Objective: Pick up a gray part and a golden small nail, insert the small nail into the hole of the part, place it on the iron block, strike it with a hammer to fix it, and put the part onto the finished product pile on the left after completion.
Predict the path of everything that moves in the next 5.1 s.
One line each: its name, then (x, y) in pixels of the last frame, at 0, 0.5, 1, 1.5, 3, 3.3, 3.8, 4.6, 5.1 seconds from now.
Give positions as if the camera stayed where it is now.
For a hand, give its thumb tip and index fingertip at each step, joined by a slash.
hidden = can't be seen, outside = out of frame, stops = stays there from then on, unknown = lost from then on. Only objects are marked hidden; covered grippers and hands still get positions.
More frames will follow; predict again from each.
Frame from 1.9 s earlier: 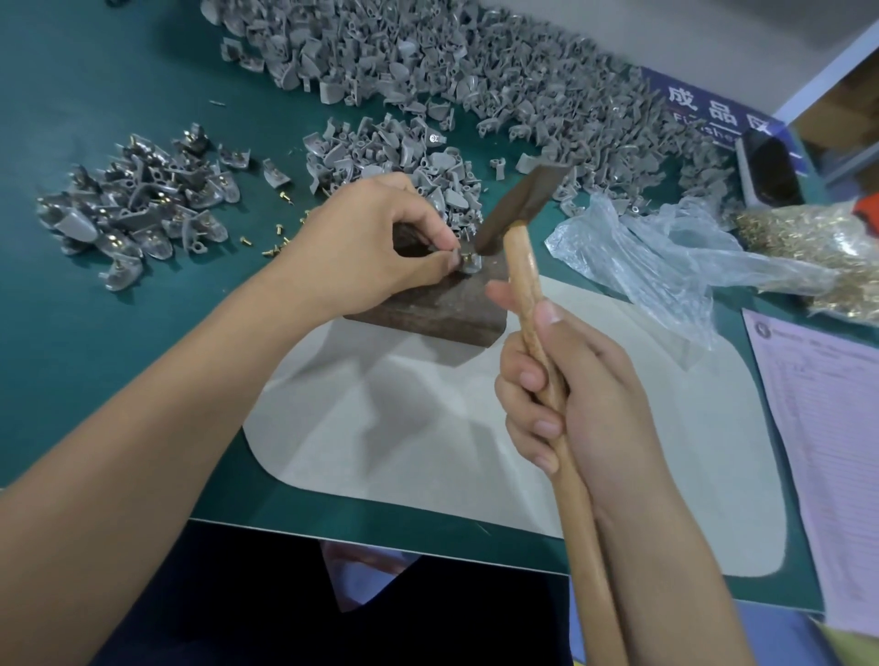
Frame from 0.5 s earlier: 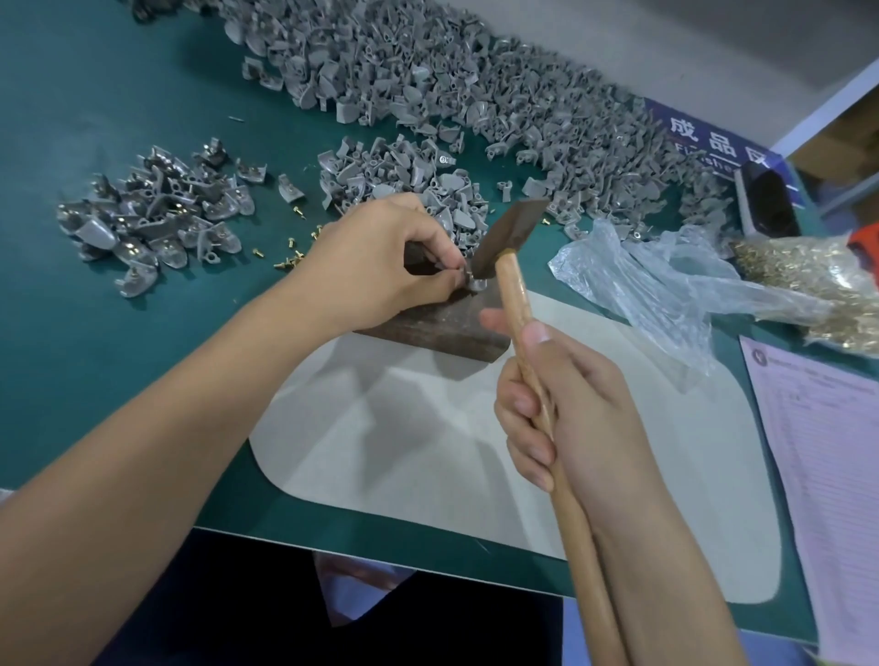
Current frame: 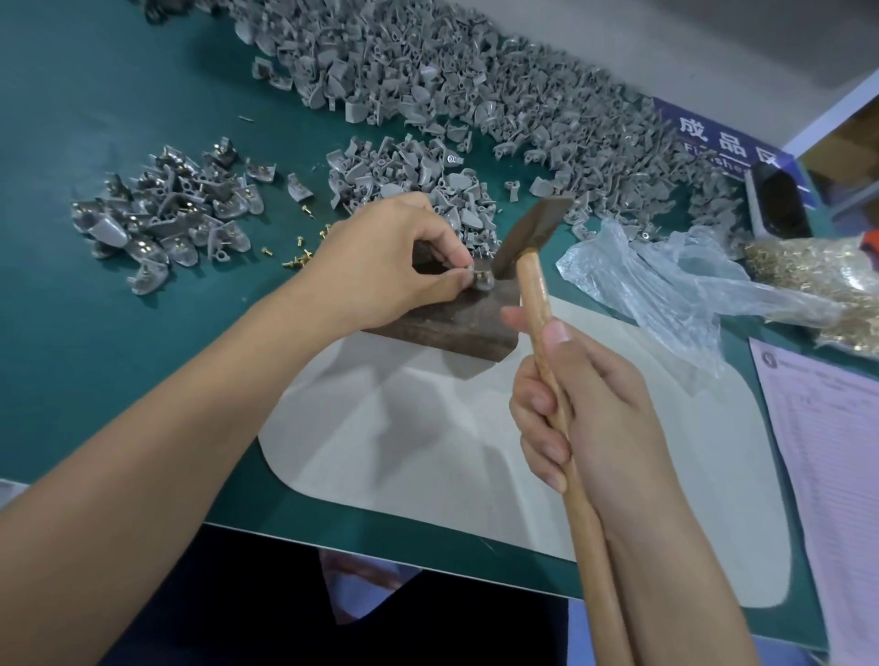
wooden-handled hammer: (559, 409) (561, 399) (543, 403) (543, 401) (550, 396) (536, 405) (554, 395) (532, 400) (560, 384)
right hand: (552, 323)/(497, 311) (544, 313)/(495, 305) (526, 315)/(483, 309) (531, 314)/(485, 306) (546, 315)/(486, 319) (533, 315)/(478, 321) (552, 310)/(491, 312) (540, 313)/(481, 312) (563, 292)/(498, 292)

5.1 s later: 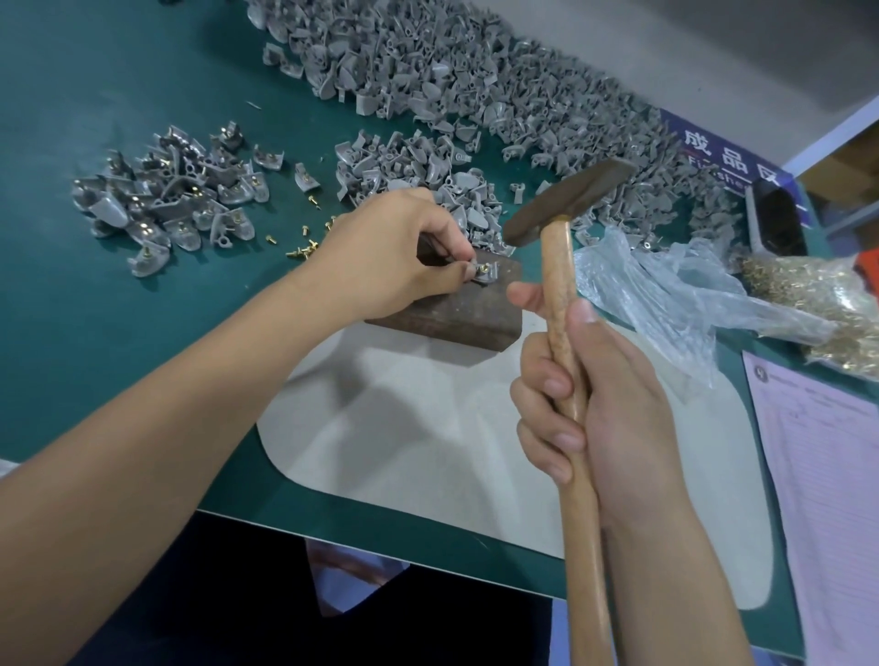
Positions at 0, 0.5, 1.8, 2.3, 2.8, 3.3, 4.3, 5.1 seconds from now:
wooden-handled hammer: (571, 387) (561, 396) (577, 384) (546, 416) (528, 358) (528, 358) (528, 358) hidden
gray plastic part with nail: (485, 272) (485, 272) (483, 270) (458, 213) (374, 201) (218, 214) hidden hidden
small pile of gray parts with nails: (170, 199) (170, 199) (170, 199) (170, 199) (170, 199) (170, 199) (189, 180) (193, 165)
left hand: (474, 266)/(474, 265) (475, 266)/(471, 263) (473, 264)/(469, 261) (465, 217)/(463, 217) (371, 200)/(378, 184) (223, 217)/(216, 212) (252, 220)/(181, 145) (230, 186)/(147, 88)
right hand: (570, 296)/(505, 293) (562, 305)/(502, 305) (566, 315)/(517, 301) (537, 331)/(546, 337) (397, 205)/(389, 191) (317, 224)/(315, 230) (317, 222)/(311, 223) (262, 152)/(221, 98)

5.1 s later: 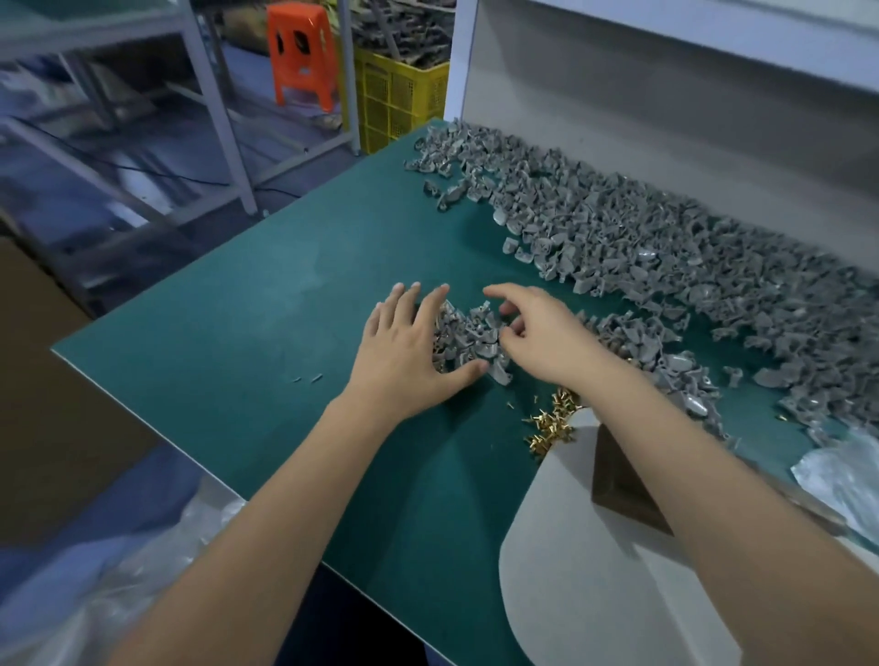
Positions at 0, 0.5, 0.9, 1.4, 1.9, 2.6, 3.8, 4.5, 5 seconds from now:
small pile of gray parts with nails: (460, 338) (459, 328) (459, 328) (452, 331) (442, 326) (445, 325) (446, 313) (432, 322) (432, 322)
left hand: (487, 359)/(441, 284) (500, 353)/(462, 279) (452, 279)/(445, 267) (418, 266)/(423, 276) (413, 265)/(422, 284) (480, 377)/(463, 289) (475, 341)/(455, 288) (507, 430)/(521, 401) (565, 385)/(563, 396)
right hand: (505, 327)/(483, 287) (489, 307)/(479, 287) (486, 368)/(483, 311) (481, 363)/(482, 314) (468, 336)/(457, 281) (488, 322)/(485, 323) (478, 318)/(470, 313) (599, 368)/(585, 375) (675, 405)/(663, 391)

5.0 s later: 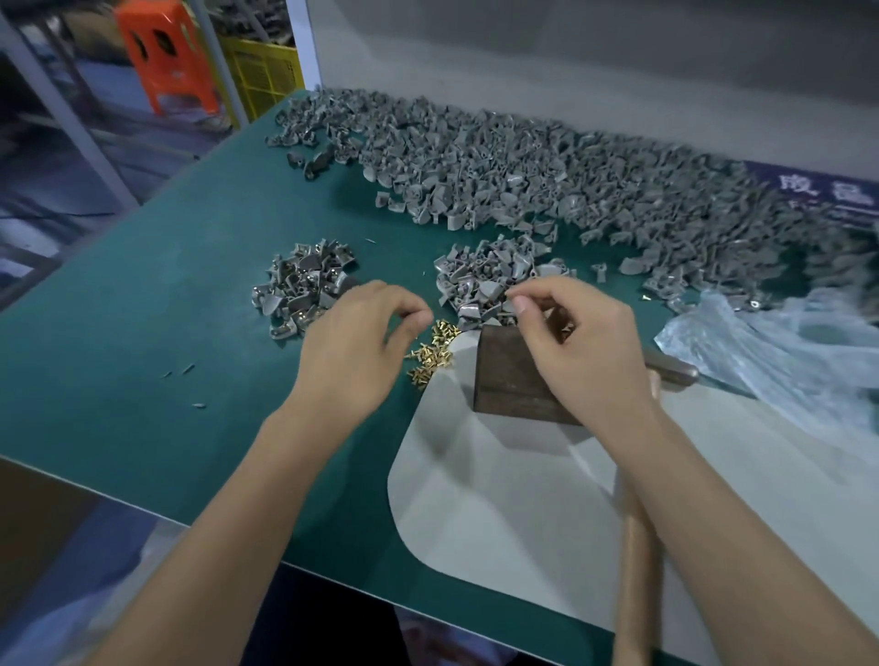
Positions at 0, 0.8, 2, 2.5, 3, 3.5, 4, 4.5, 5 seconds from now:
gray plastic part: hidden (530, 293) (537, 292) (530, 315) (540, 340) (541, 343) (540, 331) (542, 325) (543, 334)
left hand: (425, 311)/(427, 322) (531, 298)/(526, 305) (540, 302)/(549, 278) (518, 322)/(530, 301) (530, 341)/(540, 326) (530, 346)/(537, 332) (530, 334)/(537, 323) (527, 329)/(530, 318) (531, 339)/(540, 328)
right hand: (522, 303)/(510, 293) (606, 293)/(601, 296) (582, 313)/(584, 309) (562, 336)/(559, 331) (563, 343)/(559, 336) (560, 345)/(554, 345) (555, 337)/(548, 338) (561, 330)/(552, 335) (558, 337)/(552, 334)

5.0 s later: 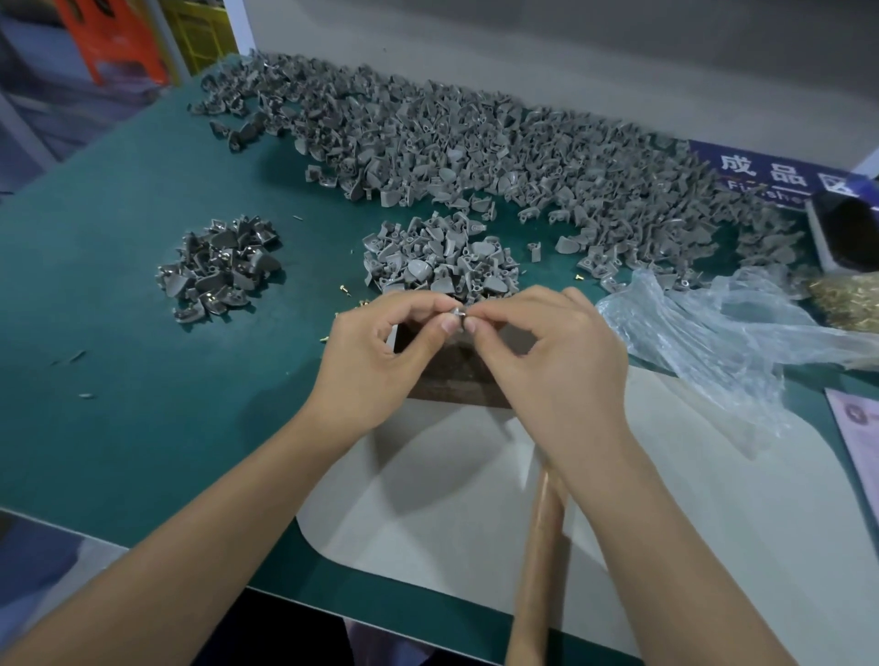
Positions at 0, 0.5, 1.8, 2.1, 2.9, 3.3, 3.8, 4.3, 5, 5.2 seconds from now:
wooden-handled hammer: (551, 481) (551, 481) (524, 493) (521, 501) (510, 505) (535, 488) (566, 494) (559, 510) stops
gray plastic part: (457, 314) (476, 346) (472, 346) (466, 346) (468, 347) (468, 344) (474, 342) (468, 332) (457, 317) (457, 314)
small golden nail: (461, 313) (474, 340) (470, 343) (469, 343) (468, 343) (467, 343) (472, 340) (465, 331) (461, 315) (460, 311)
left hand: (446, 319)/(454, 307) (465, 343)/(468, 339) (461, 344)/(455, 347) (461, 342)/(454, 345) (458, 341)/(453, 346) (458, 341)/(454, 344) (456, 341)/(457, 338) (451, 334)/(450, 329) (450, 325)/(454, 311) (450, 322)/(449, 308)
right hand: (472, 317)/(467, 314) (580, 346)/(595, 390) (546, 426)/(497, 385) (549, 430)/(497, 396) (530, 433)/(491, 405) (558, 425)/(526, 394) (557, 376)/(560, 341) (491, 315)/(486, 311) (477, 317)/(472, 306) (476, 318)/(467, 306)

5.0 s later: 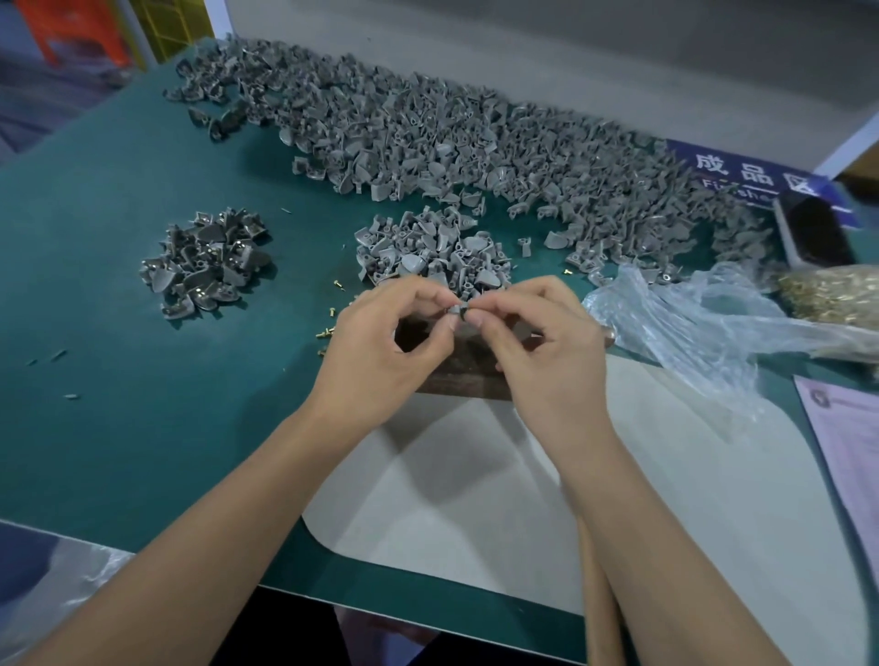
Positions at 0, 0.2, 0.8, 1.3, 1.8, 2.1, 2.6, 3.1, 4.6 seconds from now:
wooden-handled hammer: (584, 501) (584, 501) (584, 501) (584, 501) (584, 501) (584, 501) (584, 501) (585, 460) (533, 449)
gray plastic part: (457, 312) (457, 309) (460, 310) (458, 313) (456, 317) (460, 322) (462, 314) (471, 334) (470, 335)
small golden nail: (461, 309) (460, 306) (462, 308) (461, 310) (460, 314) (463, 319) (464, 311) (469, 332) (468, 332)
left hand: (450, 320)/(455, 305) (450, 316)/(450, 302) (454, 318)/(458, 303) (451, 317)/(456, 300) (447, 320)/(451, 307) (450, 324)/(457, 314) (454, 323)/(458, 306) (457, 337)/(454, 332) (456, 337)/(450, 335)
right hand: (476, 311)/(473, 300) (476, 312)/(468, 300) (475, 316)/(472, 309) (473, 319)/(468, 315) (472, 321)/(467, 318) (479, 326)/(470, 324) (479, 318)/(470, 312) (547, 405)/(590, 407) (526, 377)/(481, 354)

